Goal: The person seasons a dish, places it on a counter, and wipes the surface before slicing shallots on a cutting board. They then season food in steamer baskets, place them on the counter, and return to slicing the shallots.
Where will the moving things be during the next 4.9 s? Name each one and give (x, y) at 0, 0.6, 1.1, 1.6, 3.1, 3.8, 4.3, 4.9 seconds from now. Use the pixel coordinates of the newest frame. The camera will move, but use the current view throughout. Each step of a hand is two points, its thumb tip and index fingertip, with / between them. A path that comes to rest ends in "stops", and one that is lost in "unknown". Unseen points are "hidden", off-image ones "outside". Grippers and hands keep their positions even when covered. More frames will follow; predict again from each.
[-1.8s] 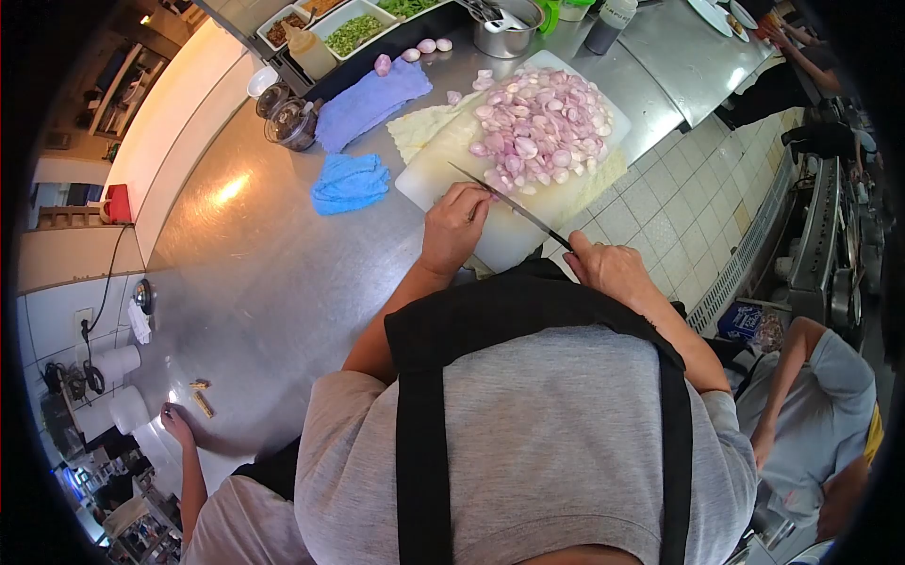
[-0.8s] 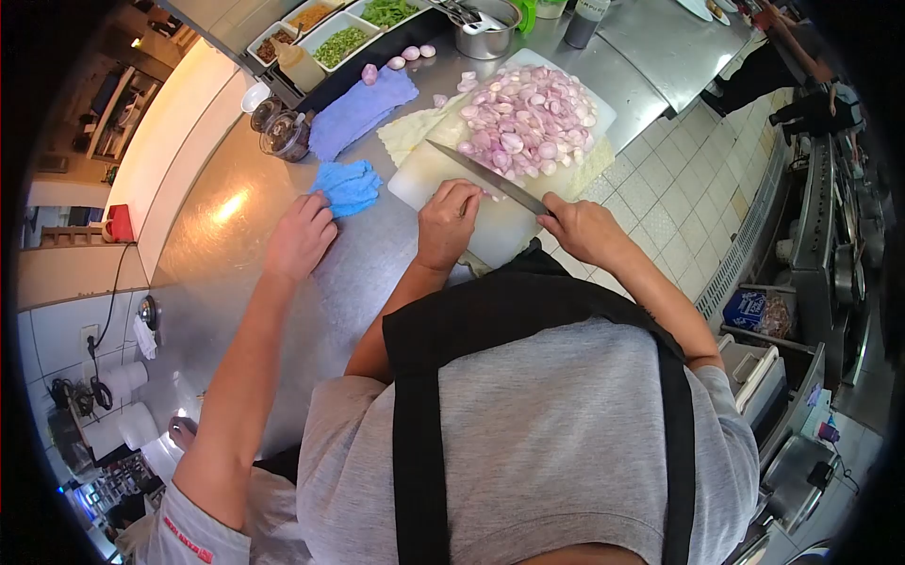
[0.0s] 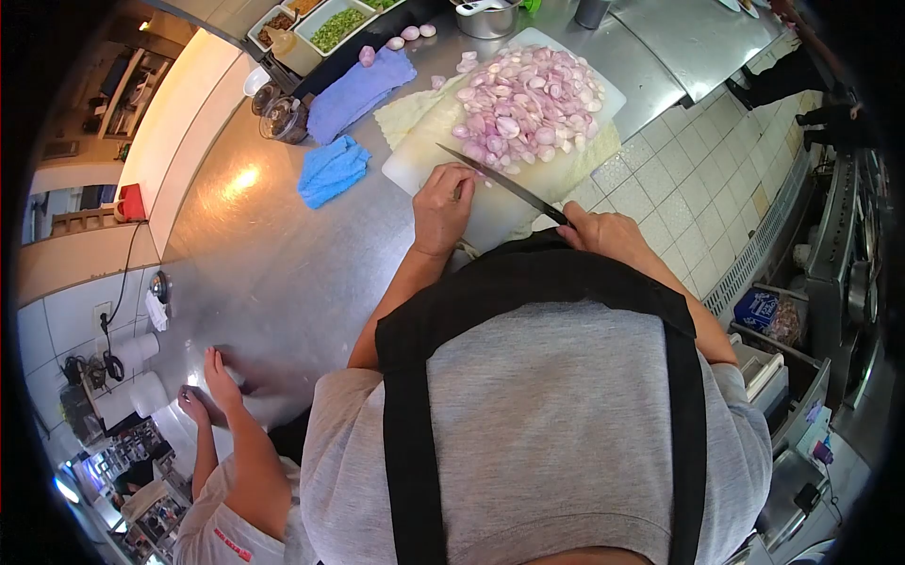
black-handled kitchen knife: (515, 188) (512, 186) (488, 167) (514, 187) (508, 168) (505, 172) (487, 162) (476, 153)
peeled shallot: (427, 30) (427, 30) (427, 30) (427, 30) (462, 159) stops
left hand: (470, 178)/(470, 175) (472, 177)/(472, 173) (487, 187)/(483, 175) (394, 82)/(397, 76) (463, 167)/(462, 154) stops
right hand: (562, 231)/(575, 218) (562, 225)/(573, 212) (535, 198)/(546, 188) (566, 218)/(574, 207) (550, 207)/(562, 196) (547, 208)/(559, 198) (530, 198)/(541, 187) (514, 185)/(525, 172)

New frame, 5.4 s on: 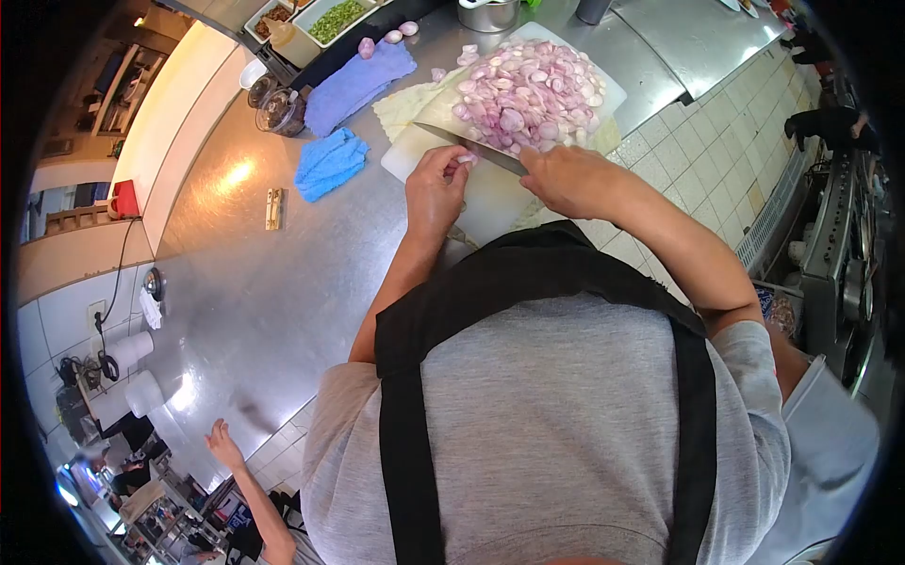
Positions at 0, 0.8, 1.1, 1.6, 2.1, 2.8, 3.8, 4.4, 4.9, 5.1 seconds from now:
black-handled kitchen knife: (486, 153) (483, 155) (473, 156) (461, 152) (474, 161) (459, 157) (490, 164) (479, 163) (477, 164) (483, 168)
peeled shallot: (465, 158) (463, 163) (461, 165) (458, 168) (461, 177) (460, 180) (471, 173) stops
left hand: (468, 165)/(464, 153) (467, 168)/(462, 157) (466, 172)/(462, 160) (465, 171)/(460, 160) (468, 186)/(469, 177) (466, 189)/(466, 178) (469, 182)/(472, 166) stops
right hand: (522, 181)/(533, 164) (518, 181)/(529, 166) (512, 191)/(520, 176) (503, 186)/(506, 171) (524, 195)/(534, 177) (516, 188)/(527, 176) (530, 197)/(540, 184) (520, 200)/(531, 189) stops

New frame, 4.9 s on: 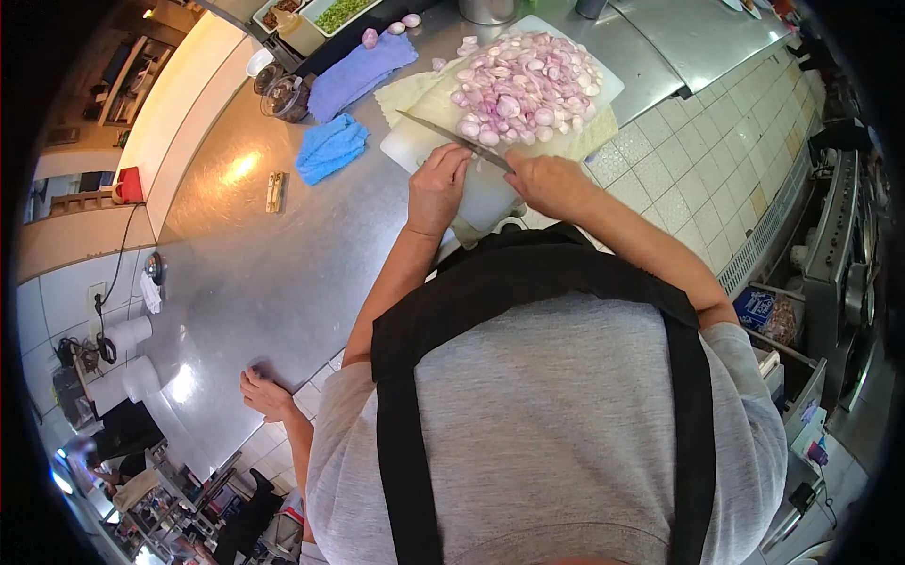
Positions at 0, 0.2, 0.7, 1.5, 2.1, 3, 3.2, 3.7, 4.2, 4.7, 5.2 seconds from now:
black-handled kitchen knife: (472, 147) (478, 149) (473, 150) (473, 151) (480, 153) (467, 134) (488, 143) (496, 140) (508, 121) (507, 149) (509, 144)
peeled shallot: (412, 20) (412, 20) (412, 20) (412, 20) (412, 20) (412, 20) (412, 20) (436, 58) (469, 118) (472, 139) (474, 140)
left hand: (465, 161)/(468, 153) (464, 161)/(466, 153) (465, 160)/(466, 155) (465, 162)/(464, 158) (465, 162)/(466, 157) (460, 151)/(461, 144) (379, 80)/(378, 72) (424, 19)/(425, 12) (463, 126)/(474, 108) (470, 144)/(473, 130) (469, 145)/(474, 131)
right hand: (509, 179)/(520, 168) (514, 180)/(525, 165) (512, 183)/(521, 170) (510, 182)/(525, 171) (523, 185)/(538, 175) (512, 162)/(521, 151) (544, 174)/(551, 161) (536, 171)/(547, 167) (539, 159)/(551, 154) (547, 199)/(561, 192) (552, 190)/(565, 183)

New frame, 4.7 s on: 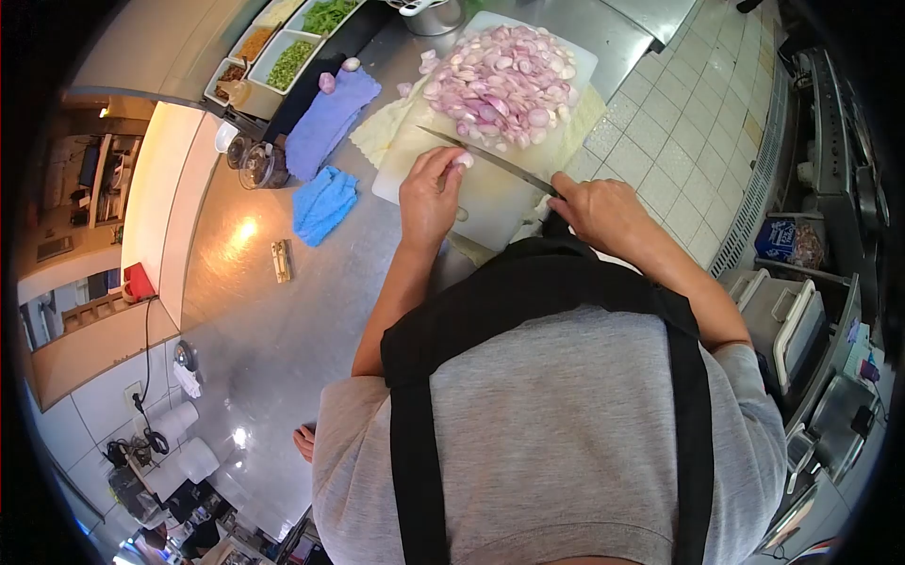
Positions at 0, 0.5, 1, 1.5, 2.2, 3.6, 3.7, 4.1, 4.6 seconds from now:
black-handled kitchen knife: (501, 162) (502, 157) (502, 158) (497, 157) (475, 153) (491, 148) (493, 161) stops
right hand: (556, 205)/(568, 192) (558, 194)/(569, 182) (561, 193)/(570, 181) (555, 192)/(568, 179) (524, 185)/(536, 174) (542, 181)/(553, 167) (544, 192)/(554, 179) (547, 201)/(560, 188) (540, 199)/(552, 187)

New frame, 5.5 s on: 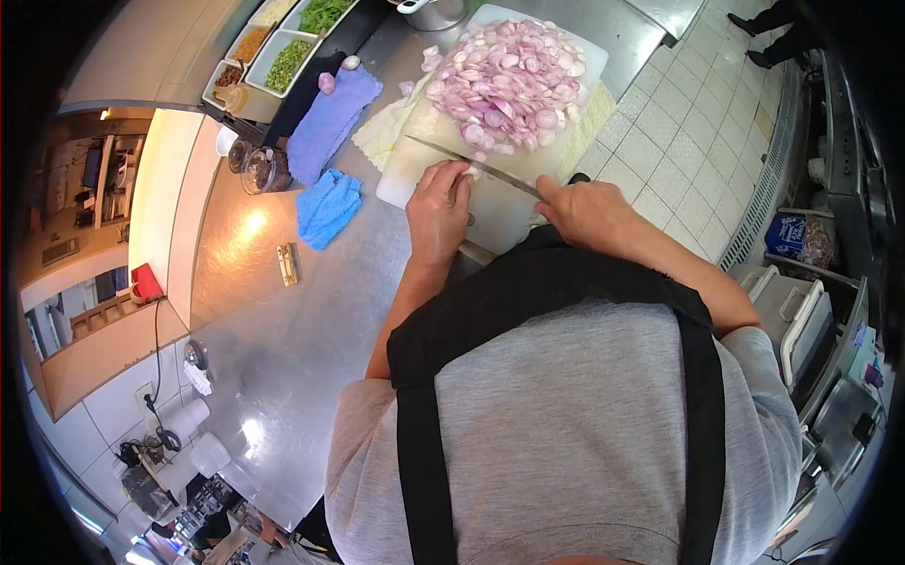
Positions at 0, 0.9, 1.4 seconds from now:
right hand: (541, 207)/(554, 194) (541, 208)/(554, 195) (560, 207)/(571, 196)

